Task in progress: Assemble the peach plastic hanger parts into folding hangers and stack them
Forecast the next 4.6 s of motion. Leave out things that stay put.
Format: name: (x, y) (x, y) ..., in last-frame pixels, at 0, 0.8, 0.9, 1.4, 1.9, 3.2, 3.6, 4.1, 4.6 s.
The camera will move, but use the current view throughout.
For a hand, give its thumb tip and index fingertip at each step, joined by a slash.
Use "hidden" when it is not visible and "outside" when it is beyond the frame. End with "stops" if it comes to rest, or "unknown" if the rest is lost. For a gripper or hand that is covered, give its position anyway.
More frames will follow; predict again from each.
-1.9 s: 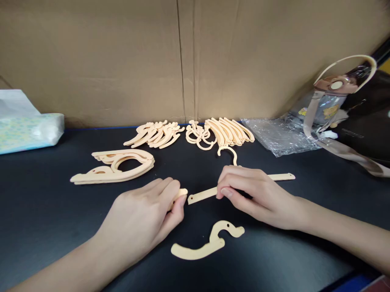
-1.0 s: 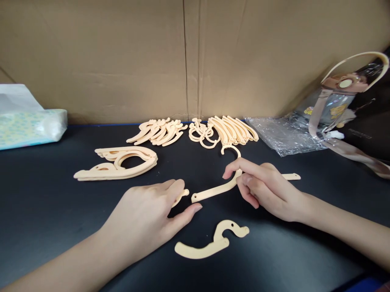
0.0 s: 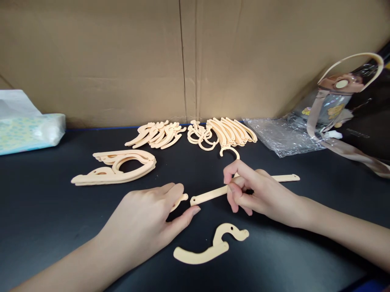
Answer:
right hand: (235, 193)/(228, 187) (237, 191)/(239, 213) (235, 196)/(241, 219) (243, 191)/(251, 217) (230, 201)/(236, 224) (226, 197)/(231, 208) (229, 190)/(228, 205) (230, 189)/(225, 205) (237, 183)/(220, 200)

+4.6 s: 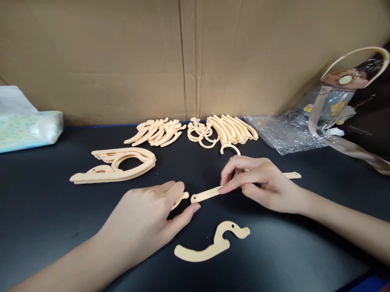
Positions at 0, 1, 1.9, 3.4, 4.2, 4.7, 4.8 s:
peach hanger body with hook: (241, 173) (241, 172) (241, 173) (238, 182) stops
peach curved hanger end piece: (182, 197) (182, 197) (182, 197) (182, 202) (186, 205) stops
left hand: (191, 201)/(172, 214) (191, 201)/(172, 213) (192, 199)/(174, 213) (194, 204)/(176, 214) (194, 210)/(178, 219) stops
right hand: (239, 181)/(221, 198) (230, 191)/(230, 205) (235, 187)/(223, 204) (218, 201)/(216, 197) (219, 203)/(217, 202) stops

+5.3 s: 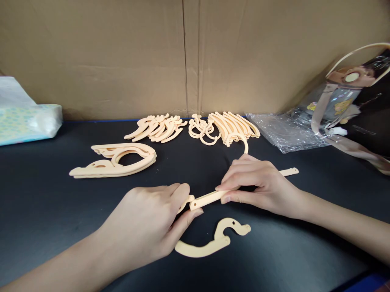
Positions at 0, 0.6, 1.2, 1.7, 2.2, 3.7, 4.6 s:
peach hanger body with hook: (239, 182) (238, 182) (236, 181) (235, 175) (227, 179) (210, 191) (183, 205)
peach curved hanger end piece: (185, 201) (167, 195) (147, 188) (195, 171) (204, 176) (185, 161) (195, 168)
peach curved hanger end piece: (216, 241) (216, 241) (216, 241) (216, 241) (216, 241) (216, 241) (231, 209)
left hand: (194, 206)/(180, 216) (195, 208)/(179, 221) (186, 206)/(194, 210) (181, 197)/(201, 197) (187, 206)/(206, 198) (190, 191)/(190, 175) (176, 182)/(187, 176)
right hand: (222, 198)/(221, 199) (220, 199)/(220, 199) (227, 200)/(221, 194) (231, 192)/(220, 175) (225, 196)/(214, 178) (240, 193)/(280, 199) (238, 186)/(226, 176)

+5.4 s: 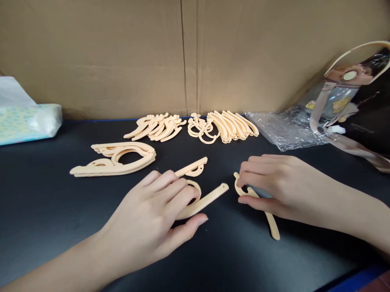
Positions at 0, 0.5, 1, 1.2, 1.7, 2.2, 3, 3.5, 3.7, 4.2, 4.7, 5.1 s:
peach hanger body with hook: (186, 204) (167, 190) (171, 187) (172, 187) (170, 189) stops
peach curved hanger end piece: (194, 171) (194, 171) (197, 161) (197, 160) (188, 154) (187, 153) (185, 152) (184, 151) (183, 152) (181, 150) (177, 147) (174, 149)
peach curved hanger end piece: (259, 203) (248, 187) (250, 185) (252, 189) (254, 193) (255, 196) (255, 202) (251, 196) (254, 193) (254, 201) (252, 204) (250, 209)
left hand: (200, 208)/(197, 203) (222, 204)/(218, 201) (223, 201)/(228, 192) (224, 204)/(234, 190) (226, 205)/(236, 193) (226, 207)/(237, 195) (229, 210)/(233, 215) (228, 212)/(232, 206) (227, 210)/(234, 203) (230, 210)/(232, 212) (228, 210)/(232, 206) (230, 205)/(229, 207)
right hand: (242, 197)/(250, 196) (237, 194)/(239, 187) (246, 199)/(252, 198) (246, 203)/(253, 202) (250, 207)/(253, 207) (248, 209)/(256, 209) (250, 220)/(256, 219) (247, 208)/(248, 210) (248, 206)/(250, 212) (245, 214)/(250, 218) (250, 215)/(256, 219) (249, 212)/(255, 220)

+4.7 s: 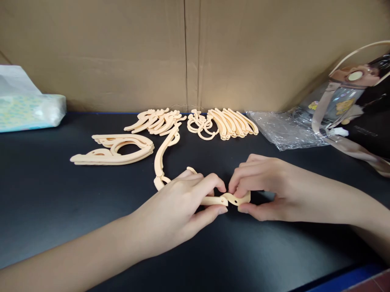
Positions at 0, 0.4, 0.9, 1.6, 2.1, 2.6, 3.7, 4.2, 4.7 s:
peach hanger body with hook: (163, 181) (163, 181) (190, 197) (188, 195) (184, 203) (189, 200) (223, 208) (217, 205) (215, 198)
peach curved hanger end piece: (174, 140) (170, 141) (170, 143) (195, 160) (186, 161) hidden (200, 183) (191, 209) (193, 203)
peach curved hanger end piece: (244, 198) (242, 204) (238, 189) (239, 187) (233, 180) (223, 189) (214, 172) (194, 186) (193, 182)
left hand: (221, 204)/(224, 200) (222, 198)/(221, 201) (209, 184)/(213, 166) (201, 174)/(205, 152) (200, 172)/(202, 155) (184, 161)/(199, 151) (190, 188)/(199, 176) (197, 221)/(201, 176) (194, 212)/(199, 181)
right hand: (241, 209)/(247, 213) (241, 206)/(246, 214) (245, 202)/(240, 208) (252, 183)/(243, 199) (229, 210)/(226, 180) (246, 205)/(206, 188) (227, 172)/(216, 159) (222, 233)/(200, 186) (212, 221)/(201, 203)

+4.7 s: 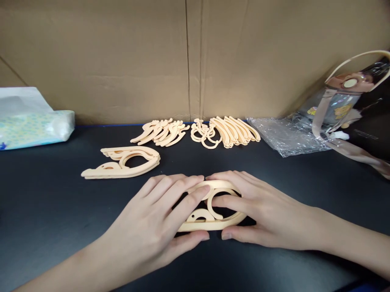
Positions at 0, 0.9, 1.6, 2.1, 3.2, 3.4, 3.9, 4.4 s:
peach hanger body with hook: (224, 209) (224, 210) (224, 211) (220, 213) (126, 151) (129, 156) stops
peach curved hanger end piece: (202, 215) (202, 214) (202, 217) (199, 219) (100, 156) (104, 160) (107, 162) (107, 164)
peach curved hanger end piece: (201, 194) (202, 194) (203, 195) (201, 196) (105, 146) (111, 148) (113, 150) (113, 152)
left hand: (204, 224)/(208, 193) (204, 223)/(207, 190) (204, 226)/(207, 192) (204, 226)/(207, 191) (96, 154)/(103, 135) (106, 157)/(112, 141) (114, 157)/(115, 144) (118, 164)/(118, 143)
right hand: (223, 233)/(210, 214) (221, 233)/(211, 210) (217, 217)/(213, 215) (219, 233)/(212, 216) (230, 207)/(213, 185) (229, 208)/(213, 188) (230, 210)/(212, 192) (228, 212)/(210, 193)

